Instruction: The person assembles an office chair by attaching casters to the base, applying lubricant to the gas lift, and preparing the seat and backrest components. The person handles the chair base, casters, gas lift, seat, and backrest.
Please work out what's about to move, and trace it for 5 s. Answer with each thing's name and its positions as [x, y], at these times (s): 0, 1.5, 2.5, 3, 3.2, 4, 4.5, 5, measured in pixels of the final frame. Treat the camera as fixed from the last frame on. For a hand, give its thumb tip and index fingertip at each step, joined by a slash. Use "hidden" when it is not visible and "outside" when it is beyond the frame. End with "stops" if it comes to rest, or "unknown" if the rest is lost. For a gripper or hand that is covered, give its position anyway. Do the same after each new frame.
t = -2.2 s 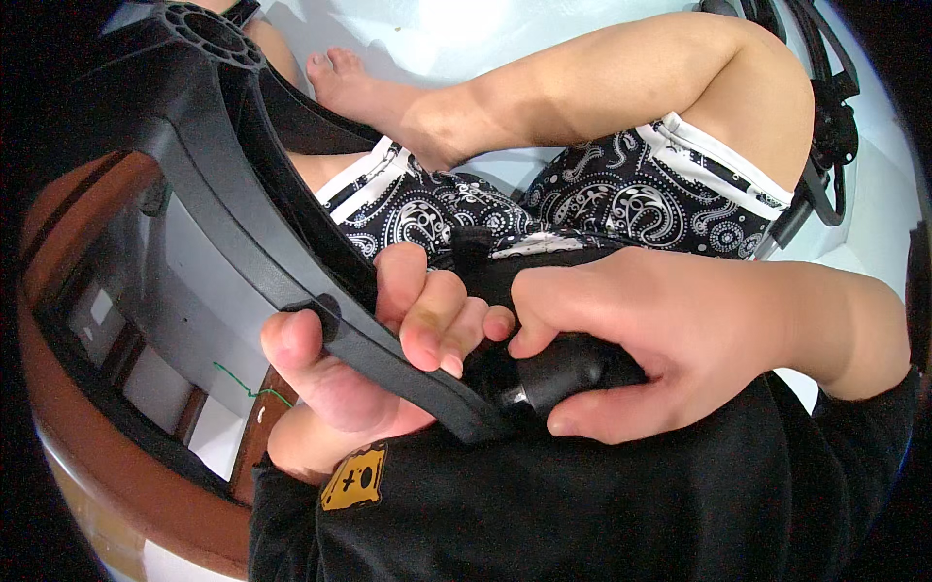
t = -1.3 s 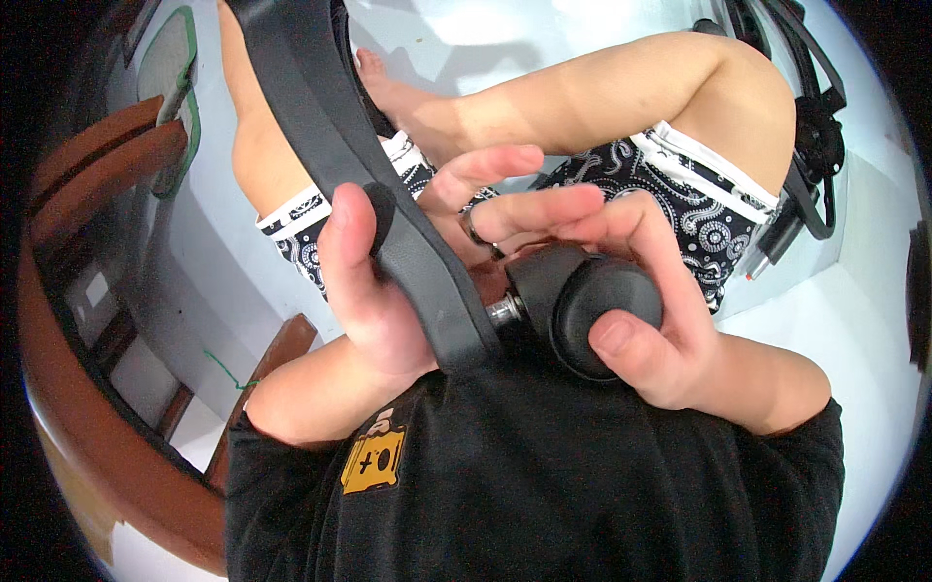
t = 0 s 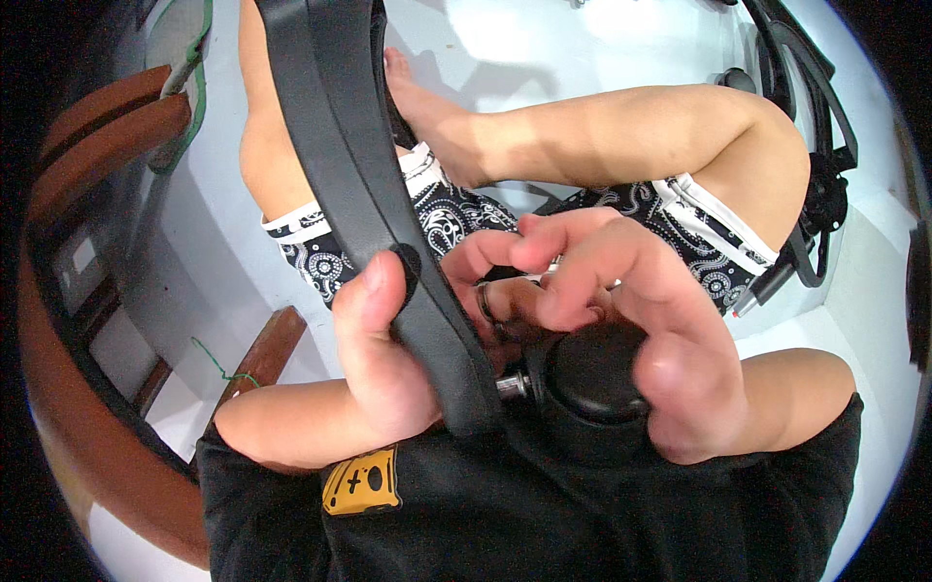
black five-legged chair base: [342, 131] [333, 176] [344, 196] [365, 147] [356, 130] [365, 199] [371, 198] [349, 108]
black caster wheel: [590, 381] [517, 401] [477, 403] [542, 405] [527, 383] [518, 407] [508, 427] [544, 405]
left hand: [309, 257]/[536, 234] [321, 283]/[501, 272] [349, 294]/[501, 276] [306, 231]/[505, 227] [316, 238]/[521, 257] [310, 268]/[473, 298] [310, 266]/[456, 293] [310, 242]/[493, 256]
right hand: [627, 361]/[546, 306] [531, 405]/[482, 373] [499, 407]/[480, 376] [554, 410]/[506, 363] [554, 428]/[507, 411] [515, 433]/[485, 475] [503, 485]/[491, 496] [537, 327]/[497, 281]

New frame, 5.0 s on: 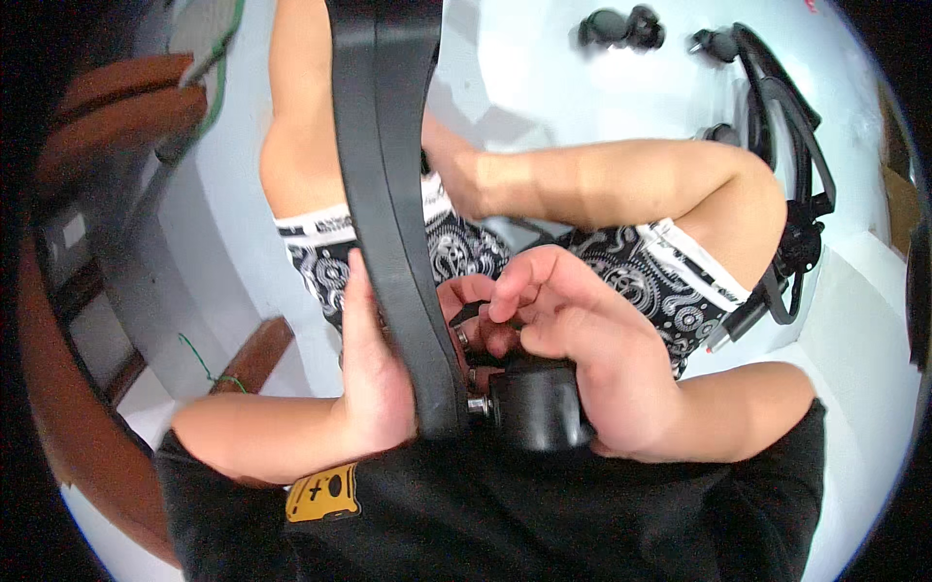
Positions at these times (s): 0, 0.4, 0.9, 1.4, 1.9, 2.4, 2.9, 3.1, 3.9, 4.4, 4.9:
black five-legged chair base: [383, 131] [486, 20] [446, 41] [410, 74] [375, 92] [365, 105] [350, 110] [356, 97] [370, 74] [366, 111] [330, 138]
black caster wheel: [536, 404] [604, 376] [574, 393] [541, 426] [514, 435] [525, 421] [682, 353] [614, 277] [591, 342] [560, 379] [491, 377]
left hand: [330, 246]/[493, 278] [445, 254]/[519, 266] [486, 247]/[471, 215] [450, 251]/[445, 226] [404, 268]/[405, 208] [428, 316]/[414, 206] [356, 329]/[352, 290] [337, 291]/[346, 246] [368, 315]/[368, 237] [413, 287]/[409, 214] [383, 290]/[396, 220]
right hand: [533, 336]/[501, 296] [603, 330]/[575, 279] [537, 426]/[531, 397] [526, 438]/[498, 414] [466, 423]/[451, 404] [519, 453]/[505, 426] [696, 337]/[679, 268] [638, 213]/[602, 216] [584, 282]/[545, 286] [538, 429]/[546, 343] [470, 419]/[461, 425]

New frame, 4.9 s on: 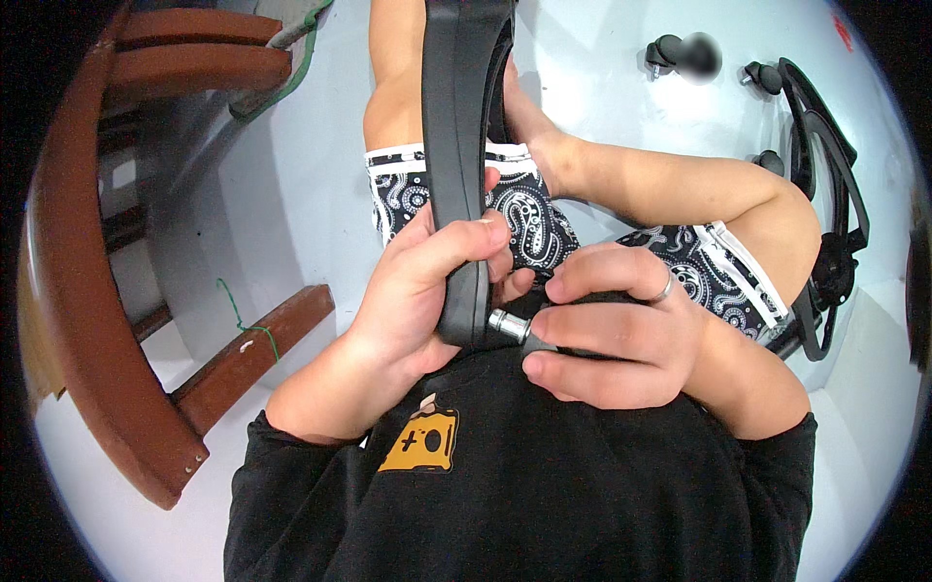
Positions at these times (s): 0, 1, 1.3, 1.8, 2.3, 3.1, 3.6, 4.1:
black five-legged chair base: [463, 87] [477, 113] [482, 114] [484, 115] [475, 134] [454, 107] [463, 126] [464, 118]
black caster wheel: [575, 320] [572, 316] [584, 312] [588, 309] [565, 314] [576, 328] [565, 330] [563, 299]
left hand: [491, 220]/[500, 175] [467, 206]/[521, 186] [484, 204]/[522, 195] [491, 196]/[515, 195] [476, 168]/[509, 190] [425, 154]/[476, 218] [440, 168]/[492, 234] [418, 181]/[488, 238]
right hand: [545, 366]/[542, 363] [532, 385]/[549, 358] [526, 391]/[544, 355] [525, 387]/[545, 350] [523, 342]/[556, 324] [550, 238]/[535, 273] [557, 249]/[544, 242] [583, 241]/[533, 223]

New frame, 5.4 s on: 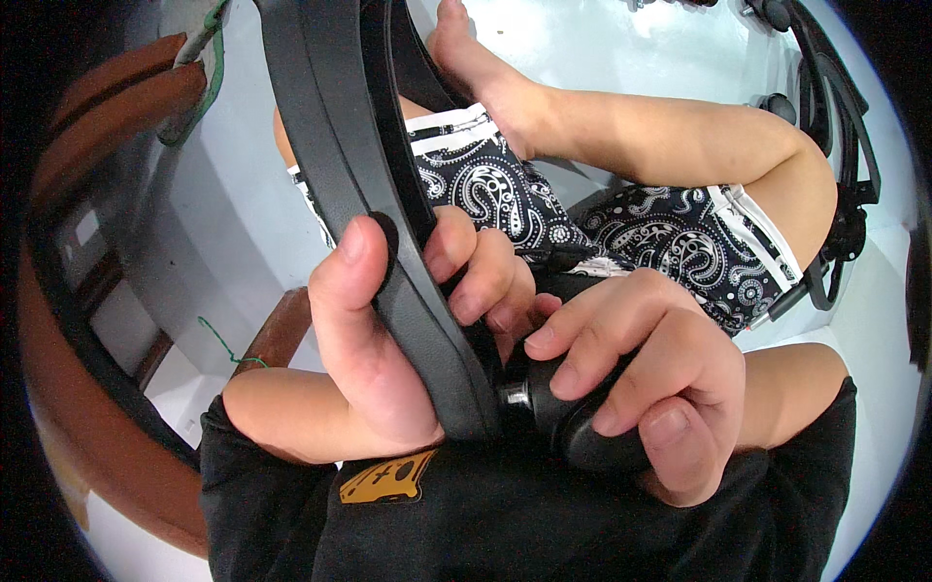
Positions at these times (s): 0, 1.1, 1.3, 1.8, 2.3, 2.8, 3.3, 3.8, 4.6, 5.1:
black five-legged chair base: [335, 124] [354, 137] [371, 115] [381, 125] [421, 59] [399, 84] [404, 113] [391, 142] [381, 117] [381, 130]
black caster wheel: [585, 415] [594, 408] [615, 390] [622, 398] [689, 354] [640, 359] [608, 374] [588, 385] [598, 392] [576, 375]
left hand: [333, 205]/[430, 285] [360, 200]/[483, 239] [372, 179]/[496, 219] [363, 186]/[506, 217] [337, 179]/[627, 166] [318, 204]/[592, 215] [334, 227]/[546, 267] [319, 223]/[504, 282] [313, 185]/[597, 244] [339, 204]/[536, 273]
right hand: [660, 435]/[600, 425] [616, 399]/[588, 407] [645, 368]/[607, 388] [645, 371]/[607, 384] [783, 292]/[700, 250] [631, 492]/[589, 402] [587, 470]/[563, 453] [548, 468]/[554, 473] [552, 487]/[539, 478] [542, 461]/[538, 471]

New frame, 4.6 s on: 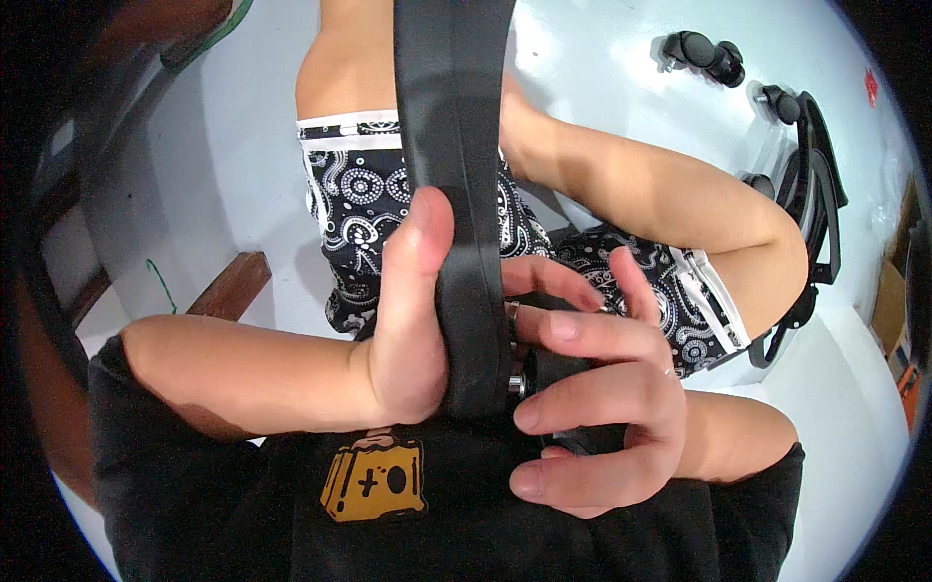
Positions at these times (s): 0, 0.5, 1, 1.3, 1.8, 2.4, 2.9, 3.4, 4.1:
black five-legged chair base: [451, 131] [436, 138] [473, 74] outside outside [834, 121] [668, 29] hidden hidden
black caster wheel: [580, 407] [566, 392] [581, 374] [589, 385] [733, 315] [722, 371] [751, 412] [753, 337] [642, 323]
left hand: [361, 172]/[597, 291] [387, 200]/[535, 299] [518, 247]/[514, 240] [537, 292]/[516, 232] [472, 292]/[459, 229] unknown
right hand: [533, 481]/[527, 472] [530, 458]/[533, 465] [554, 417]/[539, 312] [558, 400]/[558, 365] [703, 349]/[726, 259] [679, 371]/[746, 360] [702, 419]/[705, 460] [732, 345]/[779, 300] [688, 324]/[650, 229]

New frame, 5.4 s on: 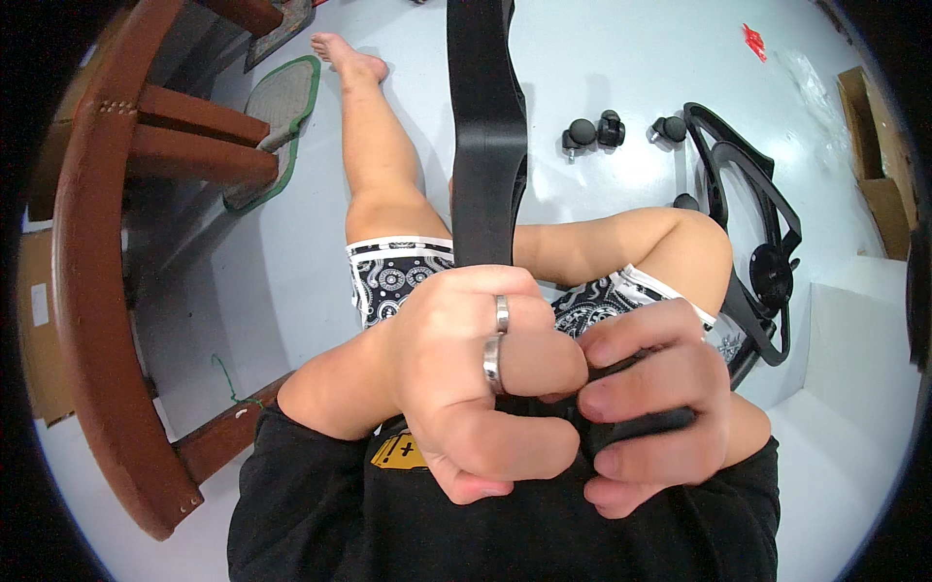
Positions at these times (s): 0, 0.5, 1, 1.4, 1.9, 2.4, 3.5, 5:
black five-legged chair base: [488, 145] [518, 162] [550, 177] [566, 154] [530, 111] [515, 157] [334, 237] [84, 354]
black caster wheel: [633, 415] [640, 399] [644, 433] [669, 384] [621, 364] [665, 380] [473, 407] [174, 510]
left hand: [514, 479]/[553, 433] [541, 508]/[557, 455] [526, 541]/[583, 474] [563, 536]/[622, 446] [511, 544]/[588, 340] [527, 553]/[667, 384] outside/[263, 474] [193, 552]/[110, 426]
right hand: [578, 496]/[595, 464] [607, 404]/[615, 375] [628, 426]/[633, 406] [741, 345]/[669, 282] [774, 399]/[688, 172] [581, 474]/[634, 311] [432, 503]/[541, 314] [171, 470]/[117, 351]

